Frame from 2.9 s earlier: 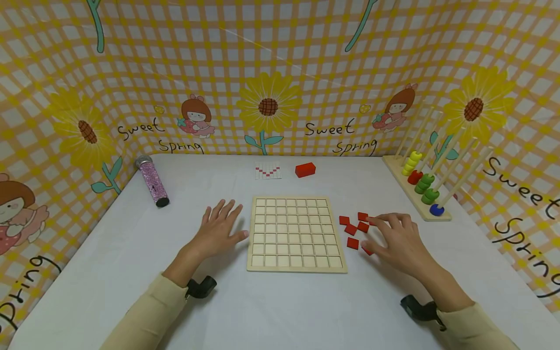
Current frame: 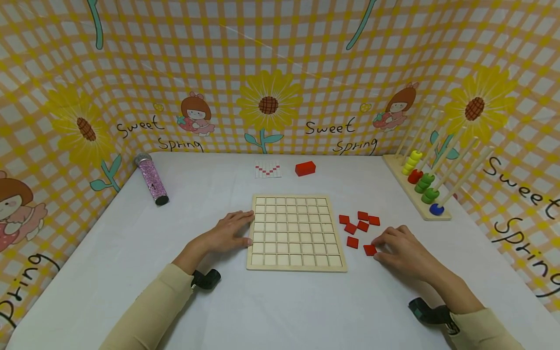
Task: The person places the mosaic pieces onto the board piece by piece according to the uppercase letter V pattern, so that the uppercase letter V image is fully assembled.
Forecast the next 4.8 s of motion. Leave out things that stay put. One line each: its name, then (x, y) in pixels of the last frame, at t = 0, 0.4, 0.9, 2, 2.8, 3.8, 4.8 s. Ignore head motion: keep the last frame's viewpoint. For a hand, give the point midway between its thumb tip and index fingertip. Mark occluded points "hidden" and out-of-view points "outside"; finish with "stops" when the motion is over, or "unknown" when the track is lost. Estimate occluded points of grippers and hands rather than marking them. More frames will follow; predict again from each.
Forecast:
red square mosaic tile: (370, 250) (370, 250) (370, 250) (347, 246) (328, 242) (302, 246) (295, 247)
right hand: (386, 250) (387, 250) (387, 250) (364, 247) (345, 243) (320, 245) (312, 247)

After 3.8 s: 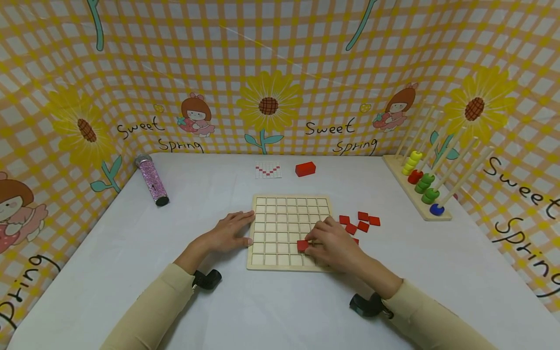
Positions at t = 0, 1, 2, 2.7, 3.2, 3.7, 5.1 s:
right hand: (320, 245) (312, 248) (317, 245) (341, 241) (356, 241) (365, 241) (370, 243)

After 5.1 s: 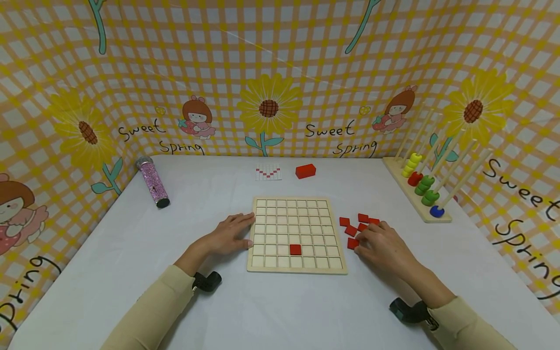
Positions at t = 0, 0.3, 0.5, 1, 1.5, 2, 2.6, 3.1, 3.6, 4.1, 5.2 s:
red square mosaic tile: (353, 243) (351, 241) (346, 238) (330, 238) (310, 240) (297, 239) (286, 238) stops
right hand: (370, 244) (368, 242) (363, 240) (348, 238) (327, 240) (314, 239) (303, 238) (301, 238) (300, 238) (300, 238) (340, 231)

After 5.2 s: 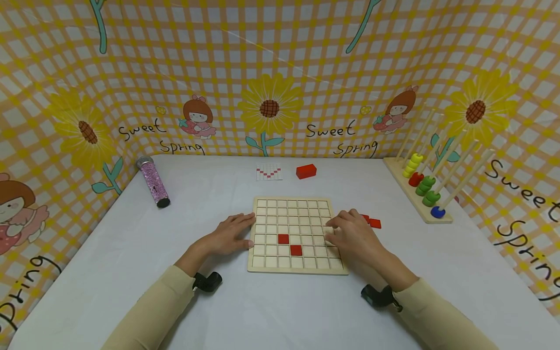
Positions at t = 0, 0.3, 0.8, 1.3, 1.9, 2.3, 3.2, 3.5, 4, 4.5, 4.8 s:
red square mosaic tile: (351, 231) (351, 231) (351, 231) (352, 231) (351, 232) (350, 232) (321, 226) (309, 227) (295, 228) (285, 228) (279, 227)
right hand: (341, 231) (354, 229) (363, 229) (367, 231) (367, 233) (367, 232) (339, 227) (326, 228) (312, 228) (303, 229) (296, 227)

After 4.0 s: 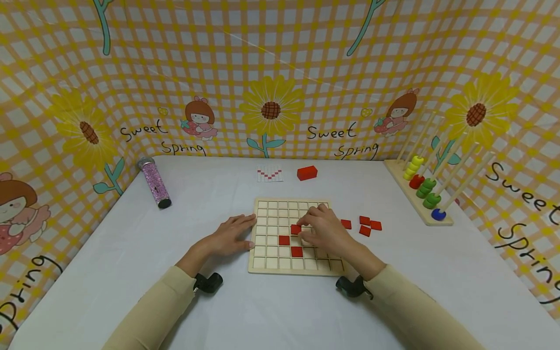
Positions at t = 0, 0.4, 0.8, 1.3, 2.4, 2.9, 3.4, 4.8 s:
red square mosaic tile: (296, 229) (286, 229) (280, 229) (275, 229) stops
right hand: (313, 230) (304, 230) (297, 229) (291, 228) (289, 230) (289, 229) (301, 225) (359, 224)

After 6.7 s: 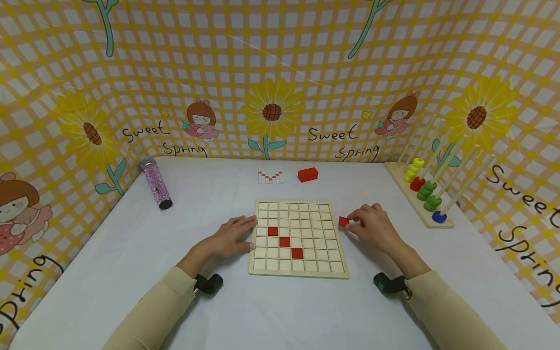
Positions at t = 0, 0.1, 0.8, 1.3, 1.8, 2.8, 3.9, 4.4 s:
red square mosaic tile: (344, 222) (342, 221) (323, 222) (301, 223) (287, 222) (272, 219) (264, 219) (263, 220)
right hand: (361, 222) (360, 222) (341, 222) (320, 224) (305, 222) (289, 220) (282, 219) (281, 221)

